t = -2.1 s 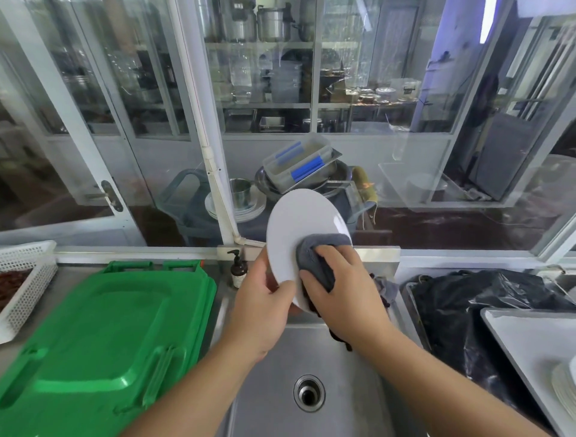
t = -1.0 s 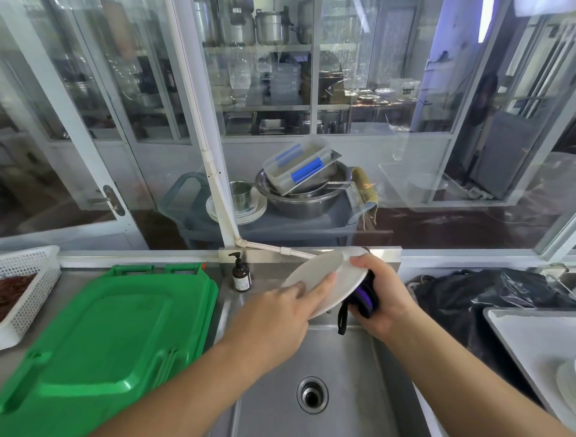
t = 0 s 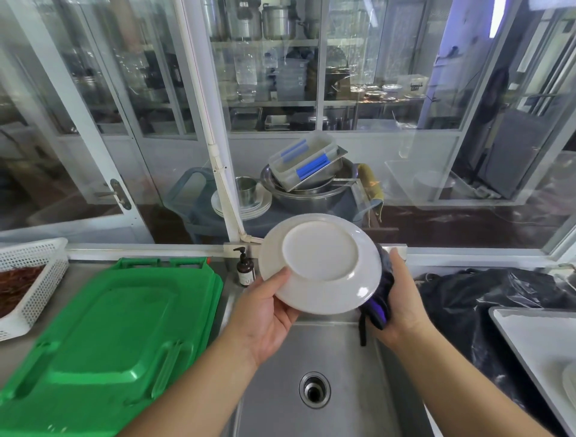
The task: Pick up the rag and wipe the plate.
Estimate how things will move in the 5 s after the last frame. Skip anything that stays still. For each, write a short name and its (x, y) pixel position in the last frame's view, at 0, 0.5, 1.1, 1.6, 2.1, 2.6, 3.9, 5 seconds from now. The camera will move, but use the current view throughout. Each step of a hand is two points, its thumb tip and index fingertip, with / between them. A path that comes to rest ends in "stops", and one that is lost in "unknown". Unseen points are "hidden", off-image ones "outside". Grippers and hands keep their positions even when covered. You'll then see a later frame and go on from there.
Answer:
round white plate: (320, 264) (326, 288) (324, 287) (320, 271) (330, 291) (309, 252) (311, 240) (302, 233)
gray and purple rag: (379, 293) (345, 230) (327, 224) (365, 270) (363, 259) (357, 284) (357, 279) (349, 276)
left hand: (291, 270)/(293, 258) (307, 298)/(313, 287) (309, 298)/(313, 285) (314, 294)/(315, 270) (302, 266)/(314, 267) (296, 241)/(302, 233) (310, 265)/(298, 232) (309, 267)/(301, 234)
right hand: (380, 249)/(356, 257) (333, 238)/(334, 231) (317, 226)/(319, 227) (358, 240)/(357, 251) (354, 232)/(348, 234) (353, 255)/(350, 267) (350, 260)/(349, 263) (339, 258)/(339, 258)

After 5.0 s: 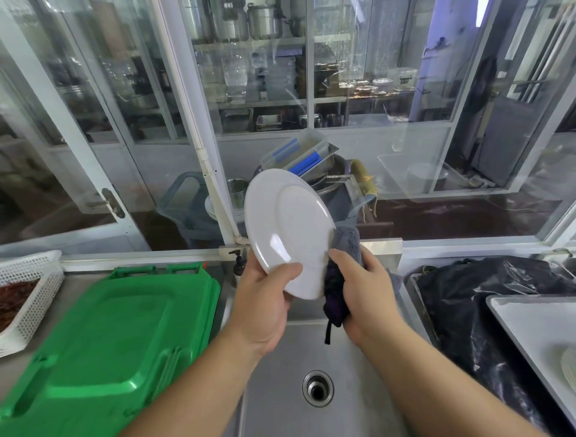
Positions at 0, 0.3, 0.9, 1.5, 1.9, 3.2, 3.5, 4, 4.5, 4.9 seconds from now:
round white plate: (291, 234) (295, 257) (290, 239) (285, 245) (299, 267) (292, 265) (285, 255) (316, 239) (344, 270) (367, 275)
gray and purple rag: (340, 275) (358, 252) (336, 272) (337, 273) (312, 234) (338, 251) (342, 291) (349, 279) (382, 315) (416, 329)
left hand: (299, 268)/(290, 235) (255, 236)/(262, 222) (283, 249)/(278, 227) (267, 249)/(278, 238) (287, 263)/(294, 254) (272, 272)/(280, 258) (268, 259)/(274, 249) (308, 276)/(299, 292) (332, 304)/(361, 271) (359, 305)/(349, 260)
right hand: (330, 257)/(330, 257) (348, 246)/(347, 220) (329, 260)/(329, 258) (332, 254)/(329, 269) (303, 243)/(304, 236) (332, 234)/(337, 252) (337, 269)/(341, 283) (348, 241)/(339, 254) (377, 260)/(351, 268) (412, 269)/(376, 268)

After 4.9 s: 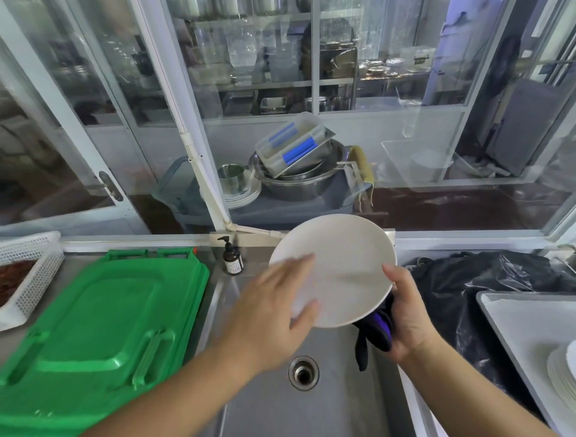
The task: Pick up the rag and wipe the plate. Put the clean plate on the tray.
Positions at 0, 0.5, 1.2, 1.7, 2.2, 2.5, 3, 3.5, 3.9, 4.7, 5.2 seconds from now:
round white plate: (333, 269) (334, 321) outside outside hidden outside outside outside outside outside outside
gray and purple rag: (376, 326) (392, 379) outside outside hidden hidden outside outside outside outside outside
left hand: (316, 300)/(312, 254) (275, 302)/(284, 294) (381, 365)/(401, 374) outside outside outside outside outside outside (574, 383)/(570, 377) outside
right hand: (376, 266)/(346, 262) (381, 318)/(355, 315) outside unknown

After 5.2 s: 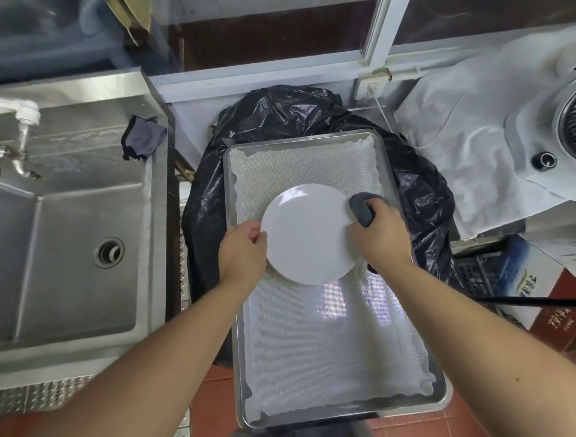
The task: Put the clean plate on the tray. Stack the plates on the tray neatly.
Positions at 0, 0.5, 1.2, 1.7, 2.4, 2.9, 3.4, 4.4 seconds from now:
gray and purple rag: (364, 214) (394, 224) (220, 277) (142, 332) (126, 340) (132, 338) stops
left hand: (259, 232)/(267, 227) (261, 241)/(258, 234) (160, 336)/(155, 312) (92, 417)/(90, 388) (95, 406)/(96, 384) (148, 349)/(151, 322) (249, 301)/(244, 270) (271, 226)/(262, 227)
right hand: (359, 225)/(359, 215) (388, 230)/(389, 228) (215, 314)/(207, 291) (133, 365)/(128, 339) (132, 375)/(117, 341) (192, 342)/(190, 302) (308, 293)/(307, 265) (343, 217)/(359, 216)

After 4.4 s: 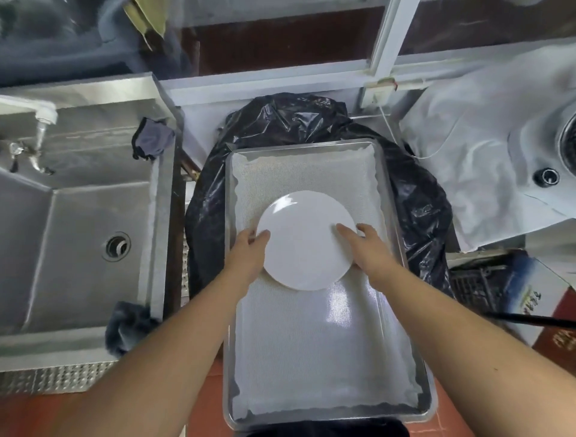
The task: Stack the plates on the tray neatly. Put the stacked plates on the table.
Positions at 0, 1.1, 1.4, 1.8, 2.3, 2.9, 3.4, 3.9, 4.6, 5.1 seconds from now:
round white plate: (306, 240) (307, 243) (306, 249) (303, 273) (286, 319) outside outside outside hidden hidden
stack of white plates: (306, 242) (307, 245) (306, 252) (303, 275) (286, 323) outside outside outside hidden hidden
left hand: (266, 230)/(259, 230) (273, 226)/(279, 231) (272, 234)/(278, 238) (264, 253)/(272, 257) (231, 314)/(245, 308) outside outside unknown
right hand: (337, 225)/(355, 224) (323, 232)/(327, 233) (324, 239)/(328, 240) (323, 263)/(326, 263) (304, 302)/(308, 294) outside outside outside unknown

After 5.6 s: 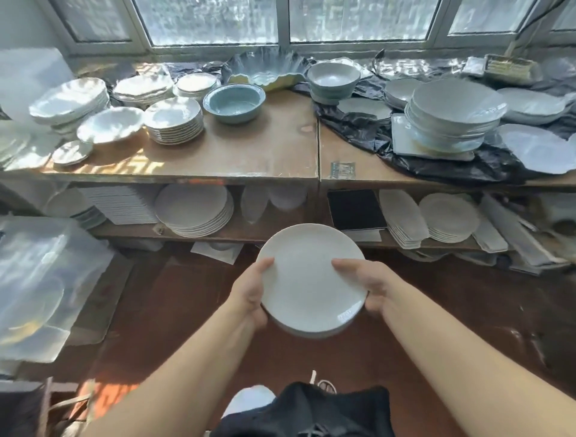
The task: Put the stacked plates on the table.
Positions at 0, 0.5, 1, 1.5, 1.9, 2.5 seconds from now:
round white plate: (311, 278) (276, 190) (273, 151) (282, 134) stops
stack of white plates: (311, 284) (276, 195) (273, 154) (282, 136) stops
left hand: (273, 260)/(283, 266) (249, 178)/(258, 184) (252, 137)/(260, 146) (263, 123)/(267, 133) (266, 127)/(270, 135) (269, 126)/(269, 138)
right hand: (330, 265)/(328, 269) (290, 179)/(288, 186) (285, 142)/(284, 150) (291, 127)/(291, 135) (292, 131)/(295, 139) (292, 130)/(295, 138)

